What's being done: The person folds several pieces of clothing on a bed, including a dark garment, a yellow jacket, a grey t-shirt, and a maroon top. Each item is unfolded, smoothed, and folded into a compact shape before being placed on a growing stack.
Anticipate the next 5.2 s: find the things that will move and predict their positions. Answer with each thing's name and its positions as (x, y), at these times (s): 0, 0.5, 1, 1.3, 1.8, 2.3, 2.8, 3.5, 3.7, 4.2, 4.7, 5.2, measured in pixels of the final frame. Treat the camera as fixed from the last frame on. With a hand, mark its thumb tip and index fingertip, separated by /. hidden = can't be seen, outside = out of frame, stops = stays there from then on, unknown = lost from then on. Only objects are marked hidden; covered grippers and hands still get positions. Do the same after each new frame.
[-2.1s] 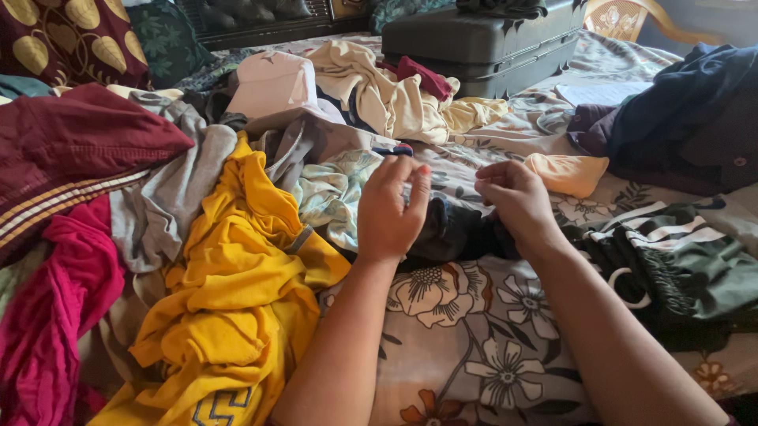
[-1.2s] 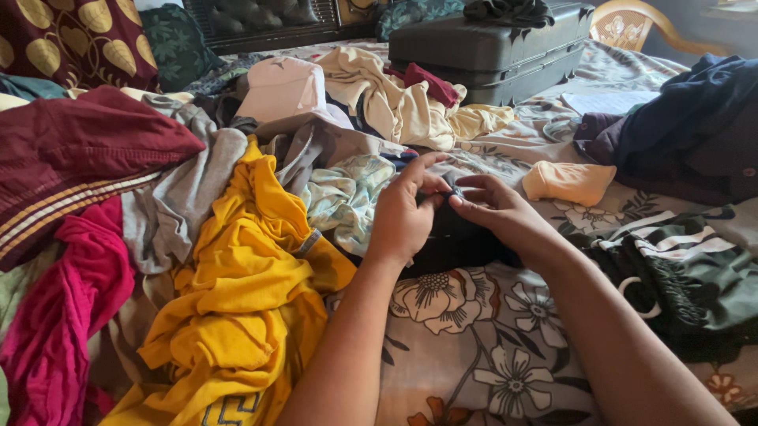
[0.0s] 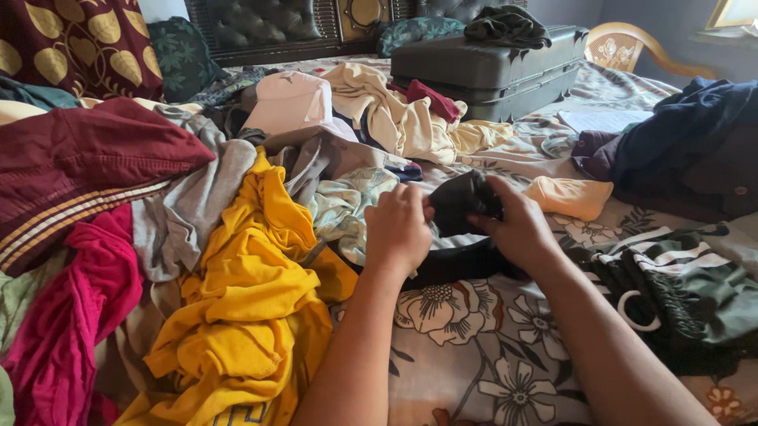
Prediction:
small dark garment with lettered waistband: (459, 202) (451, 197) (450, 216) (442, 222) (450, 221) (453, 224) (455, 223) (449, 226) (453, 227) (453, 229) (442, 232) (445, 229)
left hand: (424, 206)/(419, 204) (424, 179)/(398, 186) (449, 203)/(440, 203) (436, 196)/(429, 200) (437, 219)/(441, 198) (430, 223)/(447, 209) (436, 222)/(445, 204) (435, 230)/(430, 204) (441, 225)/(443, 201) (455, 227)/(449, 213) (438, 205)/(440, 214) (448, 209)/(445, 209)
right hand: (470, 221)/(481, 180) (463, 210)/(459, 174) (463, 214)/(468, 205) (454, 240)/(458, 214) (464, 220)/(467, 206) (467, 205)/(460, 214) (473, 214)/(477, 210) (465, 227)/(465, 205) (467, 216)/(463, 201) (450, 249)/(457, 206) (449, 234)/(454, 199) (449, 235)/(455, 205)

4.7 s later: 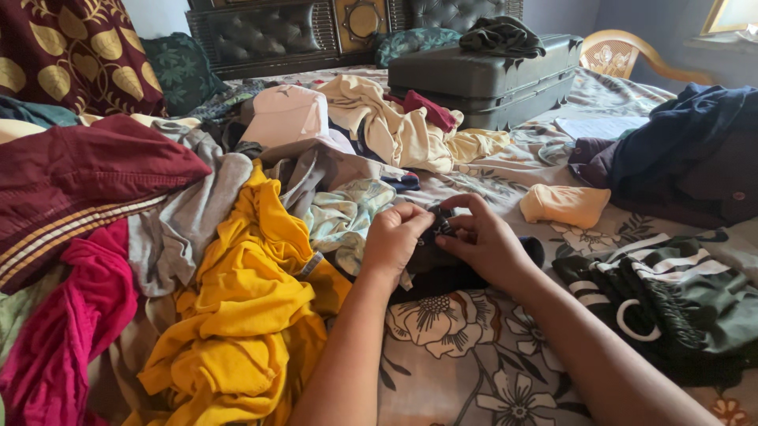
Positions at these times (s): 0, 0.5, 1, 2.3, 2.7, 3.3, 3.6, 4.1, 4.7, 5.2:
small dark garment with lettered waistband: (434, 243) (437, 239) (447, 233) (449, 220) (451, 234) (452, 232) (443, 222) (417, 206) (446, 216) (439, 250)
left hand: (430, 216)/(431, 224) (439, 220)/(436, 220) (437, 209)/(429, 195) (444, 217)/(441, 205) (428, 212)/(414, 225) (441, 221)/(423, 211) (439, 213)/(432, 205) (420, 196)/(424, 196) (438, 215)/(427, 189) (402, 201)/(390, 190)
right hand: (441, 244)/(445, 209) (442, 245)/(447, 215) (439, 252)/(433, 239) (460, 205)/(454, 212) (469, 207)/(460, 214) (473, 196)/(484, 186) (453, 220)/(454, 207) (459, 237)/(439, 200) (466, 212)/(466, 198) (435, 255)/(440, 227)

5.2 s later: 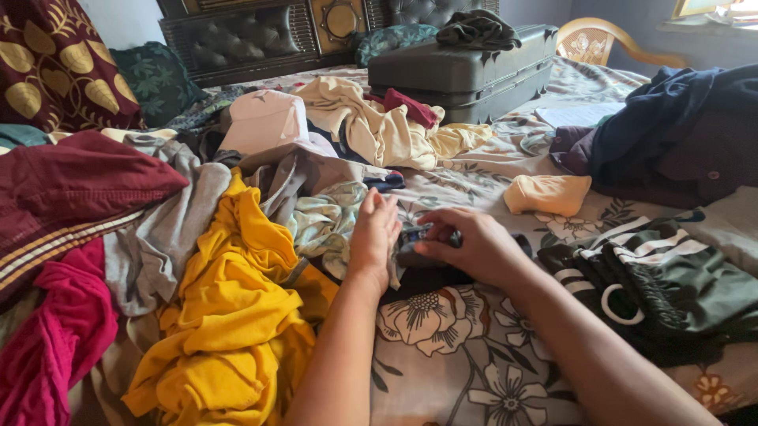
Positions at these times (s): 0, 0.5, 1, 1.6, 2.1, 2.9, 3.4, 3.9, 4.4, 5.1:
small dark garment with lettered waistband: (424, 246) (430, 246) (437, 245) (471, 209) (636, 239) outside outside outside outside hidden
long black sock: (436, 279) (436, 279) (436, 279) (436, 279) (436, 279) (436, 279) (436, 279) (436, 279) (436, 279) (443, 258)
left hand: (385, 198)/(374, 188) (444, 236)/(425, 209) (370, 200)/(386, 183) (405, 240)/(389, 210) (515, 302)/(474, 254) outside outside outside (352, 281)/(340, 252) (375, 291)/(365, 287)
right hand: (419, 251)/(423, 223) (424, 260)/(415, 227) (460, 209)/(468, 160) (472, 221)/(482, 198) (656, 240)/(640, 226) outside outside outside (527, 294)/(510, 227) (499, 240)/(499, 235)

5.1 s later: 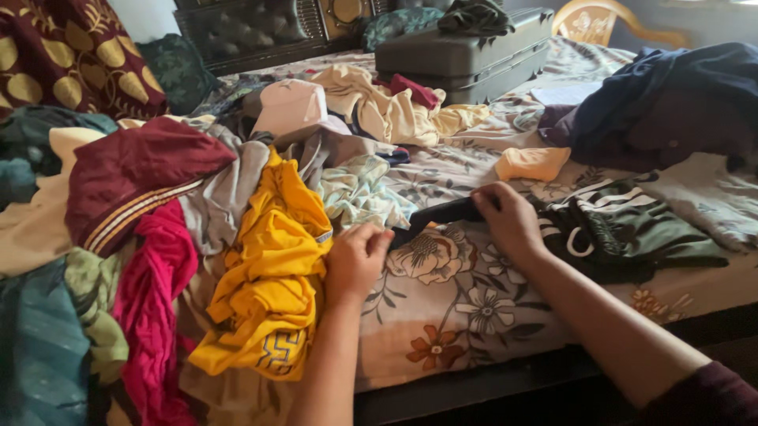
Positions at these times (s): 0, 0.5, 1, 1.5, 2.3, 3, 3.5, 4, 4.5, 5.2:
long black sock: (438, 215) (439, 227) (433, 227) (433, 229) (415, 251) (420, 252) (493, 167) (529, 175) stops
yellow jacket: (270, 270) (270, 270) (270, 270) (270, 270) (270, 270) (270, 270) (270, 270) (270, 270) (288, 246) (298, 207)
left hand: (387, 236)/(379, 234) (369, 256)/(380, 244) (362, 240)/(364, 233) (341, 230)/(343, 231) (364, 233)/(369, 228) (369, 226)/(381, 237) (363, 226)/(365, 229) (349, 235)/(347, 223) (275, 267)/(272, 257) (196, 90)/(199, 90)
right hand: (478, 198)/(479, 195) (505, 222)/(492, 188) (486, 204)/(486, 196) (522, 192)/(512, 175) (442, 238)/(450, 194) (447, 268)/(415, 257) (490, 188)/(479, 165) (339, 244)/(328, 222) (335, 270)/(324, 222) (306, 295)/(306, 229)

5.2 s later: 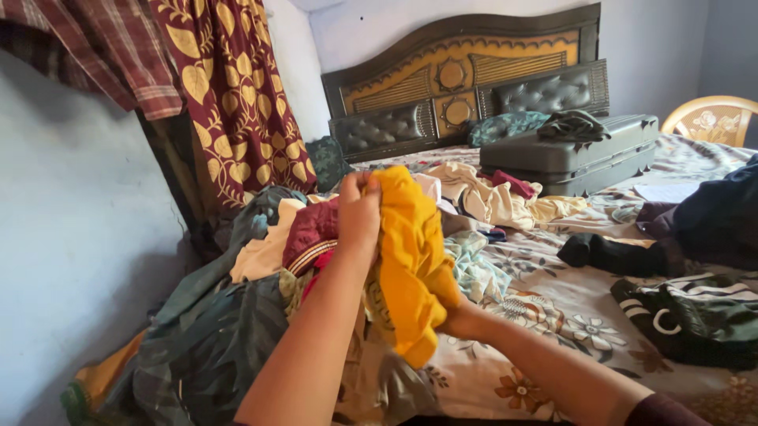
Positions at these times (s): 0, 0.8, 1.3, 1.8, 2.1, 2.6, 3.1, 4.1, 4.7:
yellow jacket: (409, 260) (513, 293) (569, 272) (523, 236) (518, 230) (490, 253) outside hidden hidden
left hand: (376, 180)/(377, 180) (499, 244)/(486, 258) (531, 251)/(506, 236) (425, 128)/(425, 137) (417, 119)/(424, 137) (487, 46)/(502, 64) (719, 226)/(630, 158) outside (520, 342)/(495, 275)
right hand: (414, 322)/(419, 274) (526, 201)/(501, 187) (561, 163)/(547, 151) (589, 94)/(589, 77) (592, 67)/(595, 60) (491, 134)/(494, 121) outside outside (631, 323)/(612, 292)

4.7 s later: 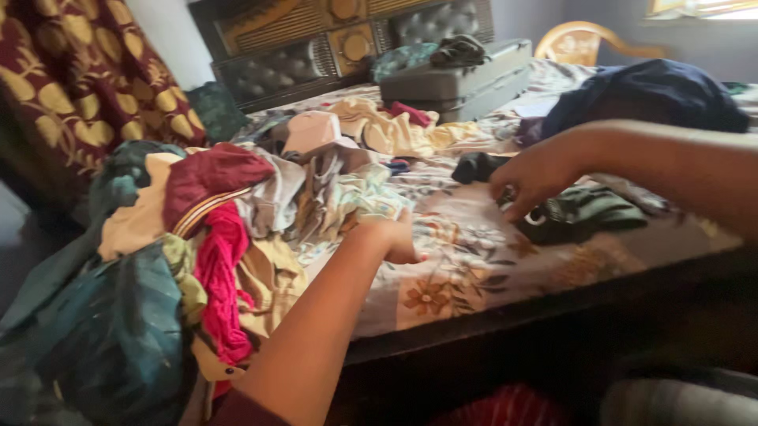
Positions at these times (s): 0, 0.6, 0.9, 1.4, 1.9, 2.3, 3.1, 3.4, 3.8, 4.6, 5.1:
grey t-shirt: (275, 195) (275, 195) (275, 195) (275, 195) (288, 196) (334, 182) (370, 186) (365, 199) (372, 194) (380, 185) (386, 188)
left hand: (426, 261)/(401, 205) (361, 203)/(342, 174) (360, 181)/(353, 190) (342, 166)/(340, 157) (323, 162)/(323, 156) (371, 159)/(371, 156) (327, 171)/(331, 160) (313, 167)/(319, 168) (323, 156)/(320, 159) (312, 175)/(286, 151) (340, 172)/(346, 159)
right hand: (509, 223)/(497, 201) (368, 197)/(364, 174) (373, 197)/(382, 198) (368, 163)/(371, 162) (361, 156)/(354, 159) (400, 139)/(394, 141) (419, 128)/(419, 108) (361, 178)/(358, 170) (368, 167)/(371, 165) (440, 119)/(446, 101) (381, 182)/(372, 168)

